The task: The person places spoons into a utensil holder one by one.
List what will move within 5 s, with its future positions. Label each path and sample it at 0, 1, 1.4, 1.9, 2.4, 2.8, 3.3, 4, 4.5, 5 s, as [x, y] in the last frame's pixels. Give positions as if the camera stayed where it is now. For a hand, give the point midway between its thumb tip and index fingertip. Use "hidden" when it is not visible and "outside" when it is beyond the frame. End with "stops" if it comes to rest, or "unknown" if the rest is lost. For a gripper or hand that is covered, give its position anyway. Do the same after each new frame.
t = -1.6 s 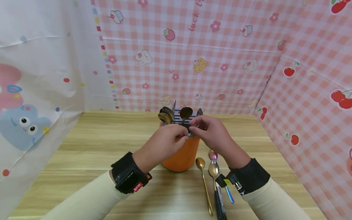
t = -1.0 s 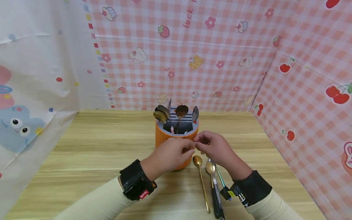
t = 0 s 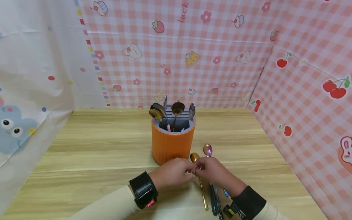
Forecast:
long all-gold spoon: [201, 183] [203, 181] [202, 181] [199, 178] [196, 177] [195, 174] [195, 168] [193, 162] [191, 156] [191, 152]
left hand: [194, 173] [196, 189] [197, 189] [197, 186] [194, 185] [193, 183] [193, 177] [190, 171] [190, 166] [190, 163]
right hand: [192, 168] [199, 170] [200, 171] [197, 171] [195, 167] [193, 163] [195, 157] [192, 151] [191, 145] [191, 141]

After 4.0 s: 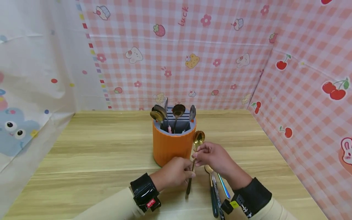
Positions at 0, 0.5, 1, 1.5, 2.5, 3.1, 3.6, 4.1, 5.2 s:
long all-gold spoon: [194, 163] [192, 157] [193, 152] [192, 146] [186, 128] [184, 116] [183, 108] [183, 105] [180, 119]
left hand: [191, 172] [191, 167] [191, 164] [191, 159] [186, 143] [183, 133] [182, 125] [181, 119] [178, 128]
right hand: [193, 152] [191, 146] [192, 142] [191, 137] [184, 119] [181, 109] [180, 101] [179, 96] [180, 118]

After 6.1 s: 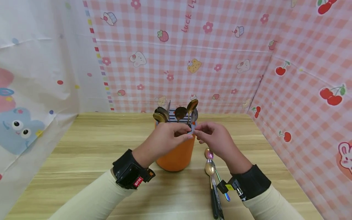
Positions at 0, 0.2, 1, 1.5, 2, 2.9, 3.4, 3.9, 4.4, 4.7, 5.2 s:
silver spoon with black marbled handle: [216, 190] [216, 190] [216, 190] [216, 190] [216, 190] [215, 190] [212, 192] [212, 193] [211, 187] [210, 180] [209, 173]
gold spoon with dark green handle: [212, 188] [212, 188] [212, 188] [212, 188] [212, 188] [211, 188] [208, 197] [208, 198] [208, 199] [207, 199] [205, 199]
left hand: [191, 135] [196, 144] [200, 161] [204, 173] [206, 178] [206, 185] [205, 187] [204, 188] [206, 188] [206, 187] [206, 179]
right hand: [192, 130] [195, 135] [202, 159] [207, 170] [207, 175] [206, 173] [207, 168] [208, 182] [204, 173] [205, 166] [206, 160]

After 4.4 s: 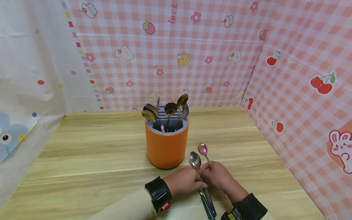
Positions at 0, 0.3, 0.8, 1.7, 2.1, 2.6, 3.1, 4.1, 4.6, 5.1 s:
silver spoon with black marbled handle: [204, 184] [203, 177] [202, 170] [197, 156] [195, 149] [193, 137] [187, 121] [172, 108] [175, 116] [184, 116]
left hand: [201, 184] [200, 183] [200, 175] [196, 163] [195, 157] [192, 146] [187, 132] [172, 120] [168, 121] [175, 128]
right hand: [198, 169] [199, 162] [199, 156] [195, 142] [195, 136] [192, 124] [186, 108] [170, 99] [172, 110] [186, 109]

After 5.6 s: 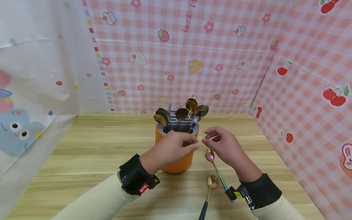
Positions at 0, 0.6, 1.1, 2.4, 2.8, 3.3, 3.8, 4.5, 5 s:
gold spoon with dark green handle: [207, 200] [207, 200] [207, 200] [204, 198] [204, 195] [203, 188] [201, 179] [200, 155] [194, 139]
left hand: [197, 144] [201, 178] [200, 198] [200, 203] [200, 203] [201, 198] [200, 186] [198, 166] [194, 150]
right hand: [202, 136] [202, 163] [202, 181] [204, 189] [202, 188] [200, 174] [199, 164] [197, 142] [191, 126]

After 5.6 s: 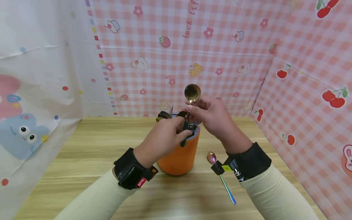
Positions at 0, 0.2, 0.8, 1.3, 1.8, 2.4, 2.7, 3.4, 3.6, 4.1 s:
gold spoon with dark green handle: [188, 118] [186, 114] [184, 117] [188, 123] [195, 126] stops
left hand: [186, 132] [185, 128] [183, 128] [185, 134] [199, 152] [207, 166] [212, 174] [219, 185] [220, 187] [219, 190]
right hand: [185, 107] [183, 103] [181, 109] [194, 108] [211, 125] [210, 149] [211, 156] [214, 165] stops

